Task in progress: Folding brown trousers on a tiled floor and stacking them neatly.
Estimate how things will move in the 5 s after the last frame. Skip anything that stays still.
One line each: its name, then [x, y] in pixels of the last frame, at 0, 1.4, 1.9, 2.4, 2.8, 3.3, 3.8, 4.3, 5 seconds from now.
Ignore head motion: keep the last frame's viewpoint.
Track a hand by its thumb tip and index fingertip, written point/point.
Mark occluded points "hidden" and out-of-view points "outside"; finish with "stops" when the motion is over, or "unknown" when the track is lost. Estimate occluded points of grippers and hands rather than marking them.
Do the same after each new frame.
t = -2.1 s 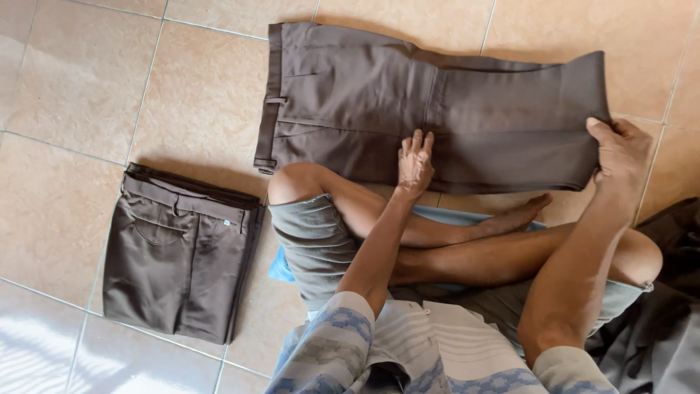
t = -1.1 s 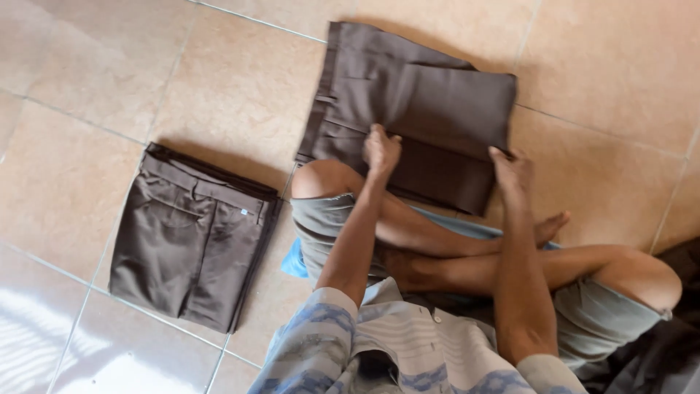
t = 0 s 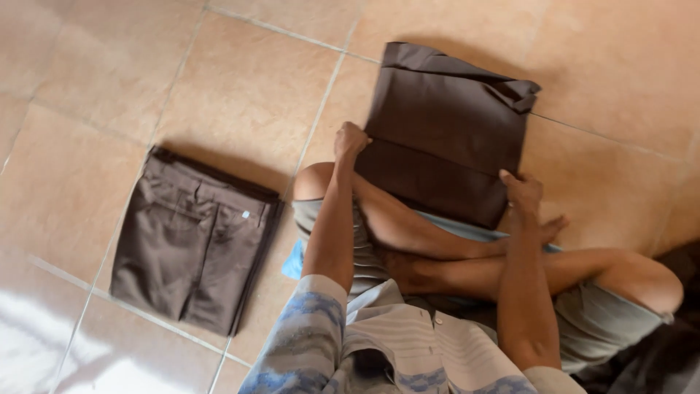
brown trousers: [443, 134] [453, 134] [450, 138] [449, 137] [453, 134] [453, 134] [456, 132] [479, 141] [454, 88]
left hand: [367, 139]/[353, 130] [486, 198]/[466, 152] [486, 198]/[465, 153] [487, 198]/[466, 152] [485, 197]/[465, 152] [403, 162]/[398, 142] [382, 142]/[372, 134] [426, 163]/[425, 153] [445, 174]/[432, 164]
right hand: [505, 170]/[517, 172] [556, 88]/[558, 101] [545, 96]/[549, 94] [544, 94]/[544, 103] [516, 129]/[545, 117] [495, 157]/[522, 147] [497, 156]/[524, 146] [421, 128]/[436, 137] [468, 81]/[470, 59]

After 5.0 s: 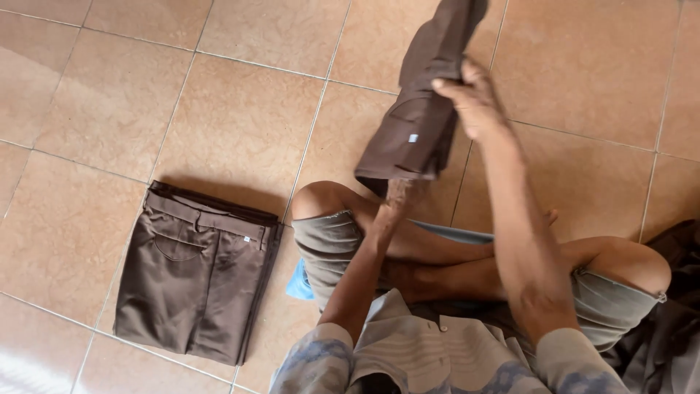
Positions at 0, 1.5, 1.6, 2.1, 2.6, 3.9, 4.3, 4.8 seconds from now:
brown trousers: [424, 98] [456, 114] [455, 123] [449, 121] [444, 121] [428, 112] [426, 116] [428, 132]
left hand: [427, 180]/[415, 172] [383, 166]/[375, 171] [391, 180]/[387, 181] [360, 139]/[349, 136] [353, 120]/[350, 120] [376, 137]/[349, 120] [398, 155]/[378, 132] [414, 151]/[378, 125]
right hand: [437, 91]/[436, 71] [482, 164]/[504, 148] [477, 170]/[493, 152] [419, 213]/[435, 196] [427, 224]/[431, 217] [446, 180]/[446, 179] [486, 170]/[507, 161] [502, 179]/[504, 183]

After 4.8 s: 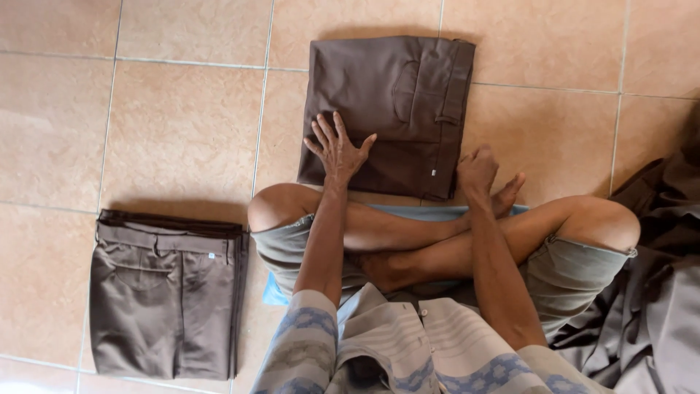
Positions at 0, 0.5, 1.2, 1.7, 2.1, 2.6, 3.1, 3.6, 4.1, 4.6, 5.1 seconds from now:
brown trousers: [388, 115] [389, 114] [394, 111] [393, 114] [401, 113] [403, 113] [405, 116] [396, 127] [293, 187] [167, 313] [189, 331]
left hand: [376, 138]/[335, 115] [380, 137]/[336, 111] [377, 131]/[332, 110] [323, 141]/[314, 139] [348, 143]/[336, 125] [338, 133]/[319, 128] [341, 135]/[320, 134] [335, 144]/[318, 129] [211, 244]/[199, 236] outside outside
right hand: [469, 153]/[472, 156] [456, 146]/[462, 152] [419, 149]/[445, 125] [448, 137]/[466, 137] [436, 137]/[456, 118] [452, 132]/[479, 130] [450, 136]/[474, 136] [453, 128]/[467, 119] [362, 138]/[361, 122] [199, 252]/[192, 237] [233, 280]/[229, 261]

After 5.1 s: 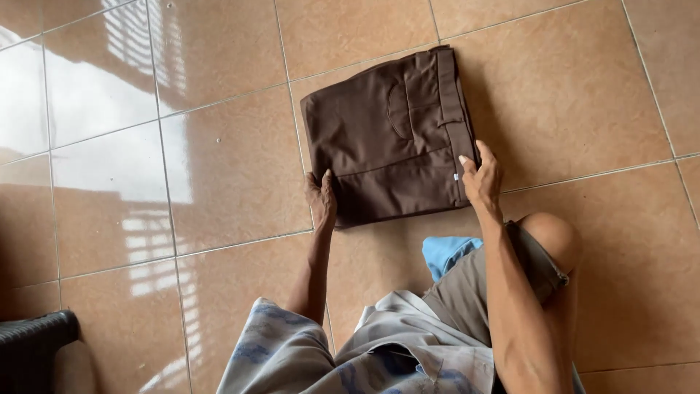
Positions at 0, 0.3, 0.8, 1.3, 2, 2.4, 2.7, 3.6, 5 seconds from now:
brown trousers: [388, 137] [515, 238] stops
left hand: [330, 170]/[324, 178] [343, 159]/[322, 142] [352, 158]/[329, 140] [429, 138]/[404, 107] outside outside outside outside [677, 231]/[648, 194]
right hand: [464, 158]/[479, 143] [439, 141]/[459, 118] [436, 135]/[457, 111] [554, 134]/[602, 110] outside outside outside outside outside

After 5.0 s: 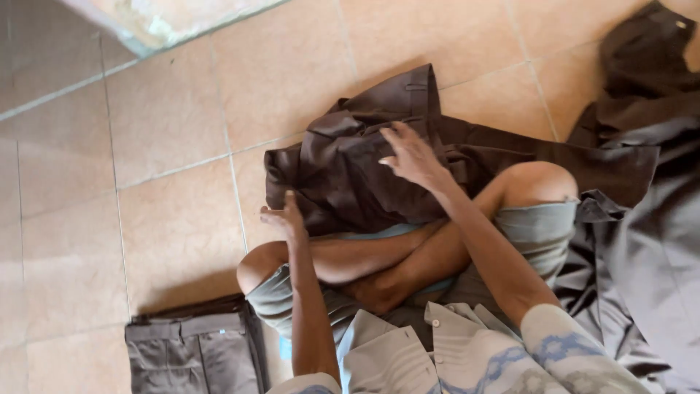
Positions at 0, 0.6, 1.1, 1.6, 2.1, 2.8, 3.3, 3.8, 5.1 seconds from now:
brown trousers: [394, 159] [359, 153] [343, 159] [346, 189] [347, 182] [346, 188] [338, 189] [338, 188] [347, 174]
left hand: [291, 189]/[268, 202] [342, 191]/[314, 174] [359, 194]/[339, 197] [271, 167]/[282, 162] [341, 186]/[316, 171] [359, 201]/[321, 176] [367, 203]/[351, 180] [366, 201]/[359, 182] [245, 209]/[256, 206]
right hand: [388, 159]/[386, 128] [383, 152]/[402, 135] [404, 188]/[399, 160] [385, 194]/[422, 185] [378, 191]/[383, 177] [379, 185]/[373, 176] [372, 190]/[375, 191] [379, 189]/[365, 185] [420, 194]/[422, 187]

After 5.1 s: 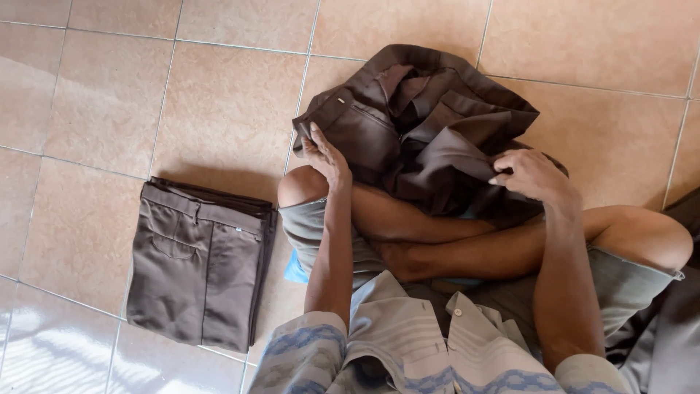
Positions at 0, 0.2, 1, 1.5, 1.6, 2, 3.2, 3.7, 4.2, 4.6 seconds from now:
brown trousers: [421, 131] [429, 134] [426, 139] [423, 146] [422, 136] [422, 149] [430, 118] [473, 123] [476, 119] [483, 117]
left hand: [311, 126]/[320, 128] [337, 124]/[344, 132] [387, 106]/[382, 98] [388, 86]/[387, 77] [357, 72]/[353, 58] [449, 125]/[452, 117] [260, 114]/[262, 112] [249, 124]/[252, 126] [250, 121]/[250, 124] [253, 120]/[251, 126]
right hand: [496, 182]/[498, 176] [439, 214]/[436, 209] [487, 139]/[491, 131] [483, 148]/[478, 133] [485, 144]/[482, 131] [469, 137]/[463, 123] [452, 178]/[458, 159] [571, 159]/[595, 161] [534, 153]/[550, 154] [523, 154]/[537, 157]

